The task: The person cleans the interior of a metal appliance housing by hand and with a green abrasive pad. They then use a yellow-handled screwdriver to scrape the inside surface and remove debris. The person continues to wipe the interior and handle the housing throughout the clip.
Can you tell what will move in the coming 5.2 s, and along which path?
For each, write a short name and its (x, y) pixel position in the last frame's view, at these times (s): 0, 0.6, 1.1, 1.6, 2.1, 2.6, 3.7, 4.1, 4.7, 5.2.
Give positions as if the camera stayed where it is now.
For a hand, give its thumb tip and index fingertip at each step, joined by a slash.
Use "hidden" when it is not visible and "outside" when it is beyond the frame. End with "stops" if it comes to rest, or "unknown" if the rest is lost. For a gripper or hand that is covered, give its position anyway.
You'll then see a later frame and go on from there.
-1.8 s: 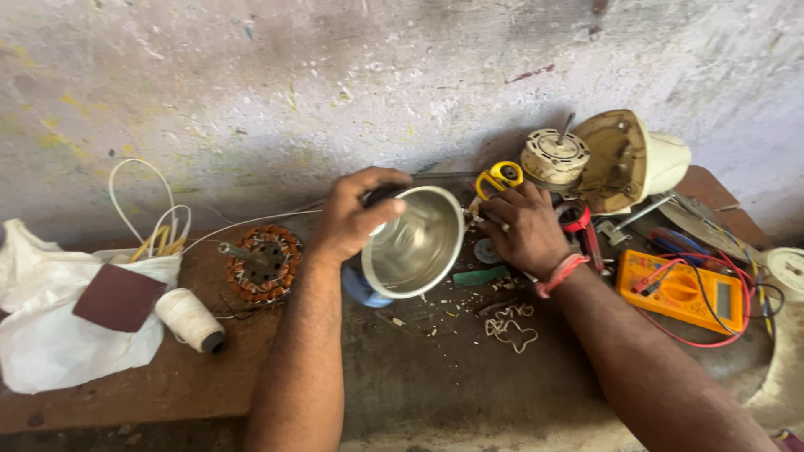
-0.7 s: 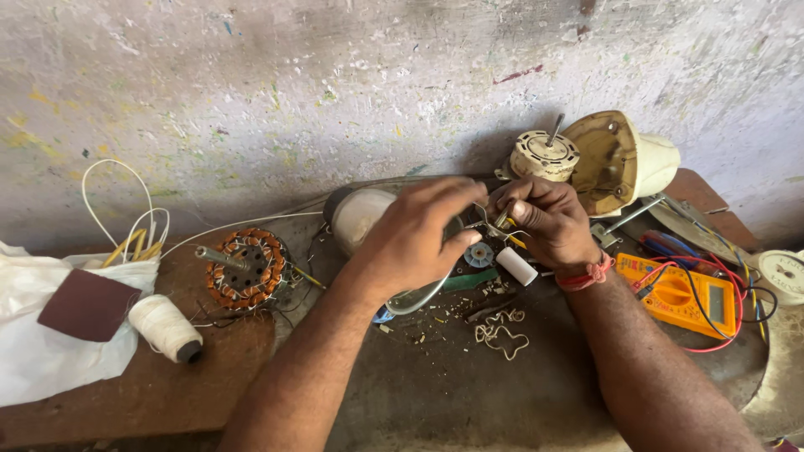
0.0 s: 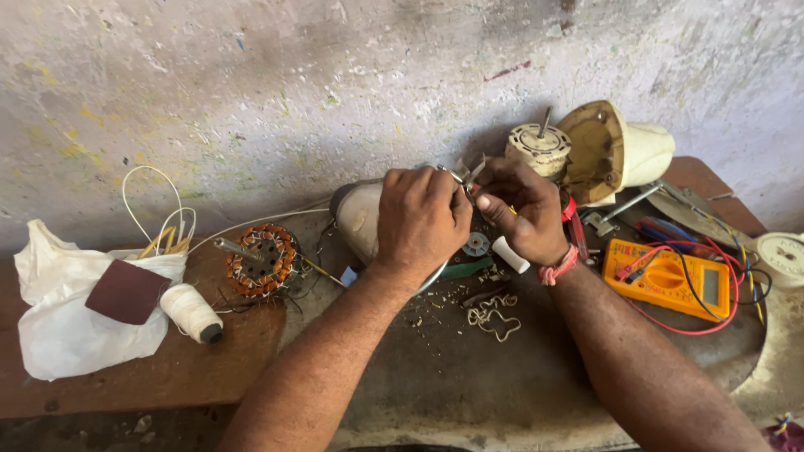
steel mixer jar with black base and blue handle: (366, 223) (406, 239) (402, 216) (421, 212) (420, 216) stops
small metal mixer blade: (467, 181) (479, 187) (398, 235) hidden hidden hidden hidden hidden hidden hidden
left hand: (461, 190)/(449, 196) (404, 255)/(371, 189) (395, 186)/(391, 164) (403, 169)/(400, 161) (408, 169)/(410, 164) (408, 175)/(402, 161) (402, 177)/(400, 167) (400, 176)/(395, 163) stops
right hand: (478, 205)/(485, 163) (475, 208)/(485, 176) (407, 248)/(414, 222) (396, 206)/(407, 182) (391, 210)/(407, 184) (387, 209)/(403, 200) (391, 207)/(399, 209) (384, 207)/(394, 203) (376, 201)/(386, 199) (374, 201)/(383, 184)

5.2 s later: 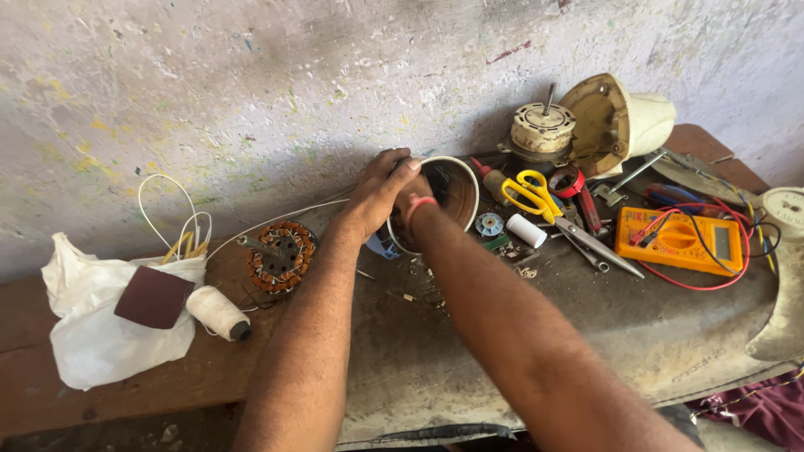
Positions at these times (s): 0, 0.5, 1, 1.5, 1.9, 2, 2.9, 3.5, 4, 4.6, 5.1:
steel mixer jar with black base and blue handle: (437, 201) (437, 201) (434, 195) (433, 202) (436, 200) (436, 200) (420, 206) (392, 208) (386, 207) (398, 222) (381, 201)
left hand: (415, 162)/(405, 151) (421, 163)/(410, 148) (416, 159)/(406, 147) (416, 163)/(406, 150) (414, 160)/(406, 149) (413, 163)/(405, 152) (411, 188)/(413, 156) (352, 188)/(326, 178) (372, 213)/(373, 207) (327, 213)/(346, 211) (299, 215)/(324, 209)
right hand: (386, 191)/(393, 174) (395, 180)/(400, 182) (402, 195)/(408, 193) (412, 200)/(416, 191) (399, 184)/(402, 189) (403, 190)/(410, 189) (412, 231)/(420, 226) (445, 276)/(423, 253) (471, 218)/(475, 209) (451, 275)/(461, 196) (479, 201)/(498, 171)

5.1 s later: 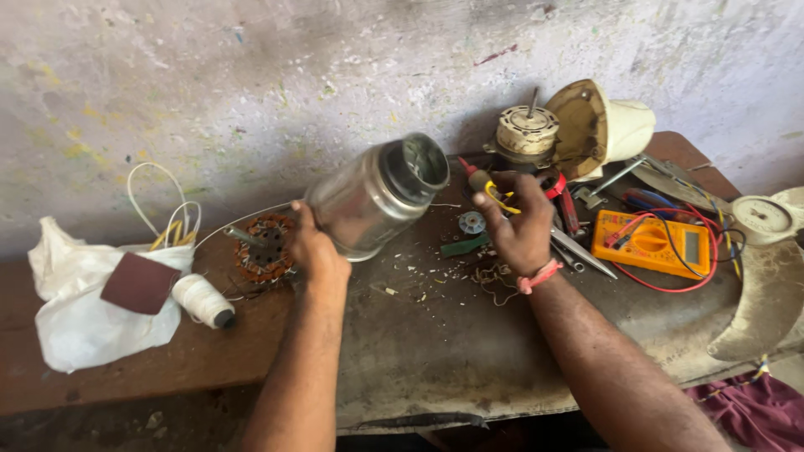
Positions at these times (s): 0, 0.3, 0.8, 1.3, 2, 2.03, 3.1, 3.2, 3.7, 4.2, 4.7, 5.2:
steel mixer jar with black base and blue handle: (373, 198) (392, 212) (379, 210) (376, 210) (365, 191) (365, 189) (367, 188) (367, 189) (366, 189) (368, 184) (371, 186) (364, 188)
white cylindrical capacitor: (513, 229) (513, 229) (513, 229) (513, 229) hidden hidden (525, 197) (520, 199) (516, 227) hidden hidden hidden
left hand: (292, 207)/(317, 203) (327, 217)/(343, 216) (398, 221)/(336, 163) (390, 191)/(347, 158) (380, 187)/(333, 146) (381, 188)/(334, 146) (387, 190)/(336, 146) (387, 190)/(335, 145) (387, 189)/(335, 145) (396, 201)/(345, 149) (408, 205)/(355, 148) (411, 207)/(360, 151)
right hand: (467, 202)/(486, 175) (436, 260)/(444, 192) (474, 206)/(476, 178) (493, 184)/(500, 155) (437, 233)/(432, 199) (455, 217)/(452, 188) (540, 209)/(552, 197) (535, 211)/(543, 200) (533, 259)/(517, 235) (506, 246)/(496, 238) (411, 179)/(410, 172) (396, 191)/(397, 187)

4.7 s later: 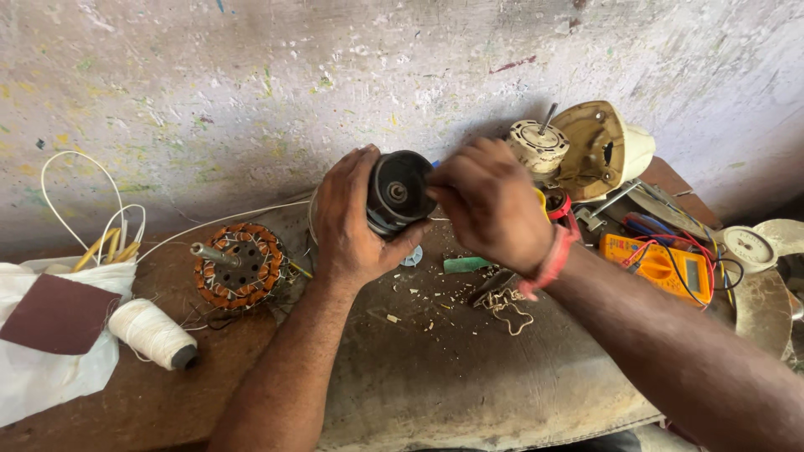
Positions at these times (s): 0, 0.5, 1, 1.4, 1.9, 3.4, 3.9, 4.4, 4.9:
white cylindrical capacitor: hidden hidden hidden hidden hidden (525, 245) (519, 254) (452, 254) (459, 251)
left hand: (426, 221)/(372, 151) (429, 224)/(377, 155) (428, 222)/(380, 156) (430, 223)/(380, 155) (429, 222)/(383, 156) (440, 228)/(387, 157) stops
right hand: (437, 192)/(440, 185) (416, 205)/(420, 201) (413, 201)/(419, 193) (411, 213)/(421, 197) (415, 209)/(417, 200) (535, 266)/(540, 244) (513, 270)/(532, 257) (461, 257)/(464, 242) (544, 265)/(538, 250)

